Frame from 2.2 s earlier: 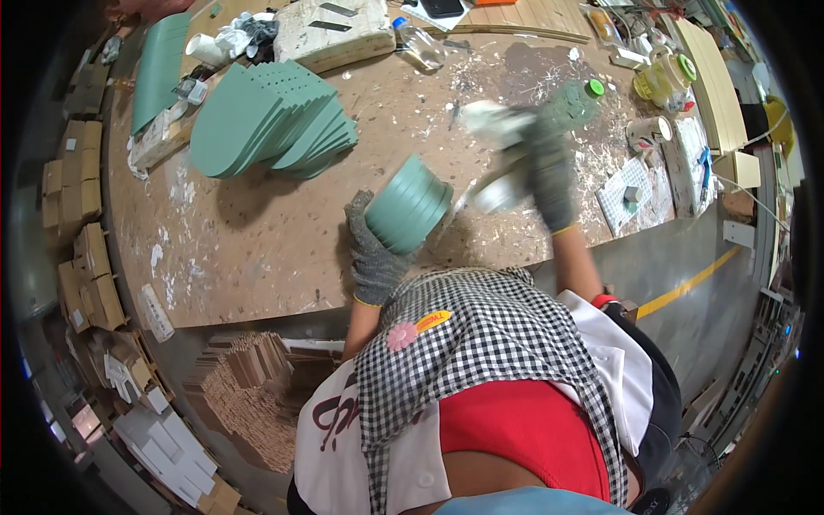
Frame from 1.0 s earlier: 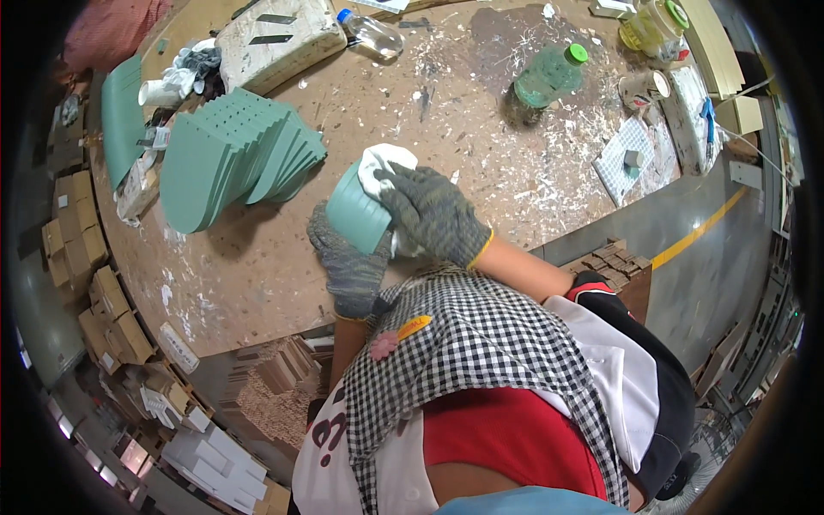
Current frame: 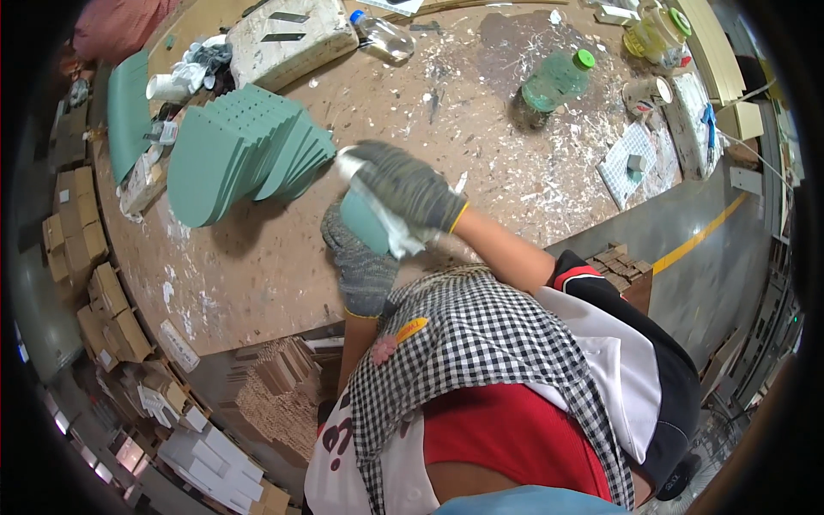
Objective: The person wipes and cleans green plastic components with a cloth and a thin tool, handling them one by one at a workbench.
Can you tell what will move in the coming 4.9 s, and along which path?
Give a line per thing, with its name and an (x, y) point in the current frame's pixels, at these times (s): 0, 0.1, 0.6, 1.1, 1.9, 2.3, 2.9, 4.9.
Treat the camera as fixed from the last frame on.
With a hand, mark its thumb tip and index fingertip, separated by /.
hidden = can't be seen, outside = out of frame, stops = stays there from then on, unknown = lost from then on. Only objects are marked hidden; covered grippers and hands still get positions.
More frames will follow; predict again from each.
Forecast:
bunch of green arched plates: (366, 219) (383, 205) (380, 208) (383, 190) (381, 192) (370, 214) (386, 177) (382, 147)
white cloth: (386, 216) (421, 192) (421, 196) (437, 207) (570, 49) (595, 118) (581, 61) (362, 200)
green plastic bottle with green cap: (556, 81) (556, 81) (556, 81) (556, 81) (547, 82) (604, 70) (543, 93) (531, 89)
left hand: (396, 222)/(359, 199) (405, 223)/(355, 196) (405, 228)/(361, 200) (402, 216)/(340, 165) (387, 239)/(322, 210) (384, 259)/(326, 246) (406, 217)/(345, 208) (355, 188)/(361, 168)
right hand: (361, 187)/(354, 165) (392, 164)/(381, 152) (383, 157)/(374, 148) (428, 158)/(425, 156) (559, 53)/(577, 35) (630, 99)/(613, 82) (557, 62)/(578, 45) (382, 231)/(365, 216)

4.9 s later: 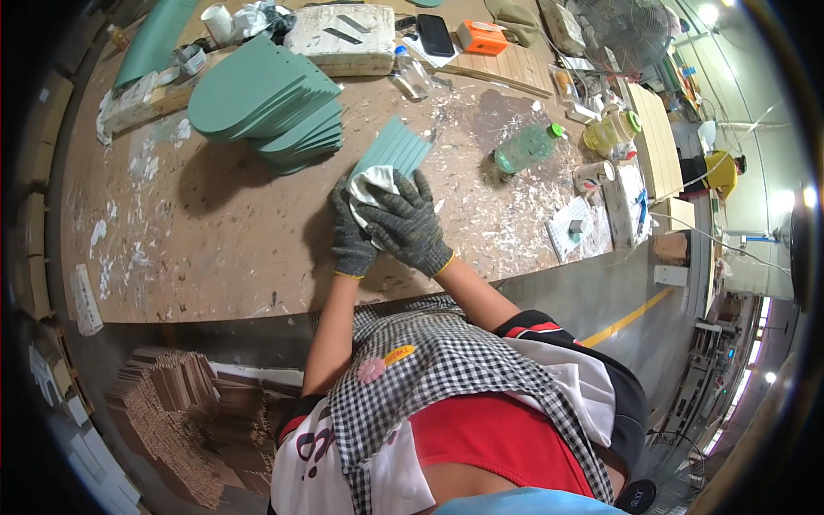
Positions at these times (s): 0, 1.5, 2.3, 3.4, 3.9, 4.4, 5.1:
bunch of green arched plates: (391, 157) (390, 170) (382, 174) (382, 173) (380, 173) (388, 166) (386, 169)
white cloth: (371, 191) (455, 156) stops
thin metal blade: (341, 36) (392, 36) (410, 134) (393, 135) (397, 132) (359, 176) (368, 173)
left hand: (354, 185)/(362, 171) (389, 209)/(349, 176) (386, 216)/(340, 180) (386, 213)/(341, 178) (387, 214)/(343, 177) (390, 214)/(344, 176) (383, 210)/(347, 177)
right hand: (373, 230)/(362, 210) (395, 54)/(392, 44) (431, 162)/(418, 131) (417, 164)/(407, 139) (414, 164)/(405, 142) (396, 197)/(380, 171) unknown

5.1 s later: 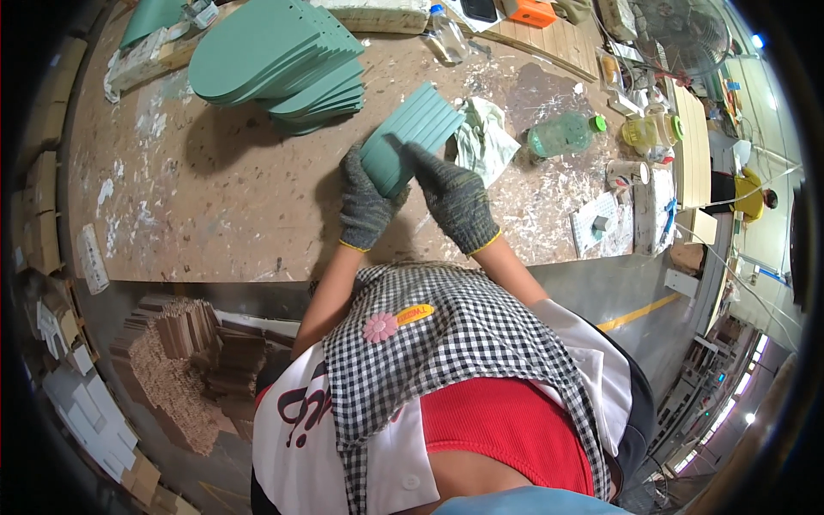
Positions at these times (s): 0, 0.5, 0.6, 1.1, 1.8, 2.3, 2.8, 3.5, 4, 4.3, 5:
thin metal blade: (388, 144) (396, 142) (395, 141) (390, 143) (424, 126) (429, 143) stops

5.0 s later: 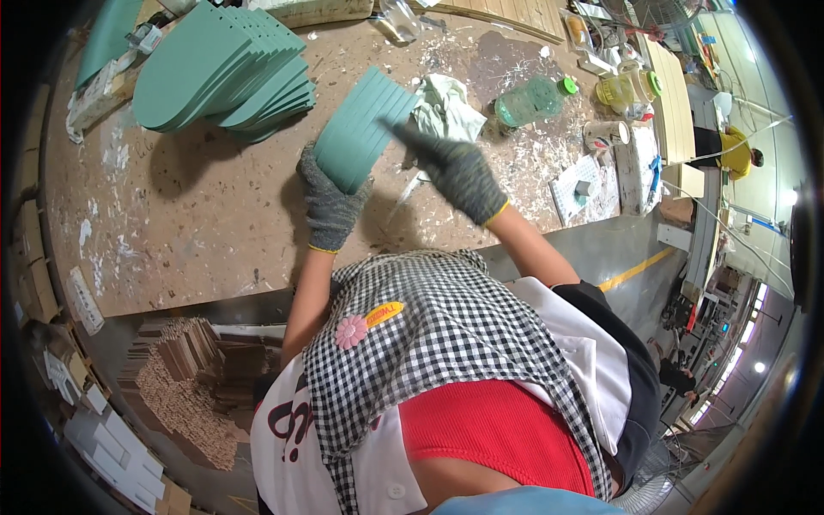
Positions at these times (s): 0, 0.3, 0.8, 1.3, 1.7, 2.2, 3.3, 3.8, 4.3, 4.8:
bunch of green arched plates: (363, 129) (363, 130) (361, 129) (365, 131) (367, 130) (362, 133) (348, 147) (350, 176) (331, 182) (343, 181)
thin metal blade: (388, 125) (378, 137) (379, 74) (385, 75) (351, 129) (358, 102) (481, 87) (379, 163) (333, 116) (368, 152)
left hand: (371, 180)/(313, 146) (370, 180)/(313, 146) (371, 179)/(314, 143) (370, 178)/(314, 146) (372, 181)/(315, 144) (370, 177)/(316, 144) (366, 183)/(328, 144) (360, 219)/(320, 151) (344, 214)/(307, 146) (355, 214)/(315, 151)
right hand: (419, 155)/(397, 123) (419, 158)/(399, 128) (410, 108)/(391, 83) (408, 112)/(394, 88) (394, 140)/(371, 114) (407, 113)/(387, 91) (475, 106)/(461, 106) (405, 171)/(389, 166) (350, 126)/(342, 128) (388, 173)/(376, 152)

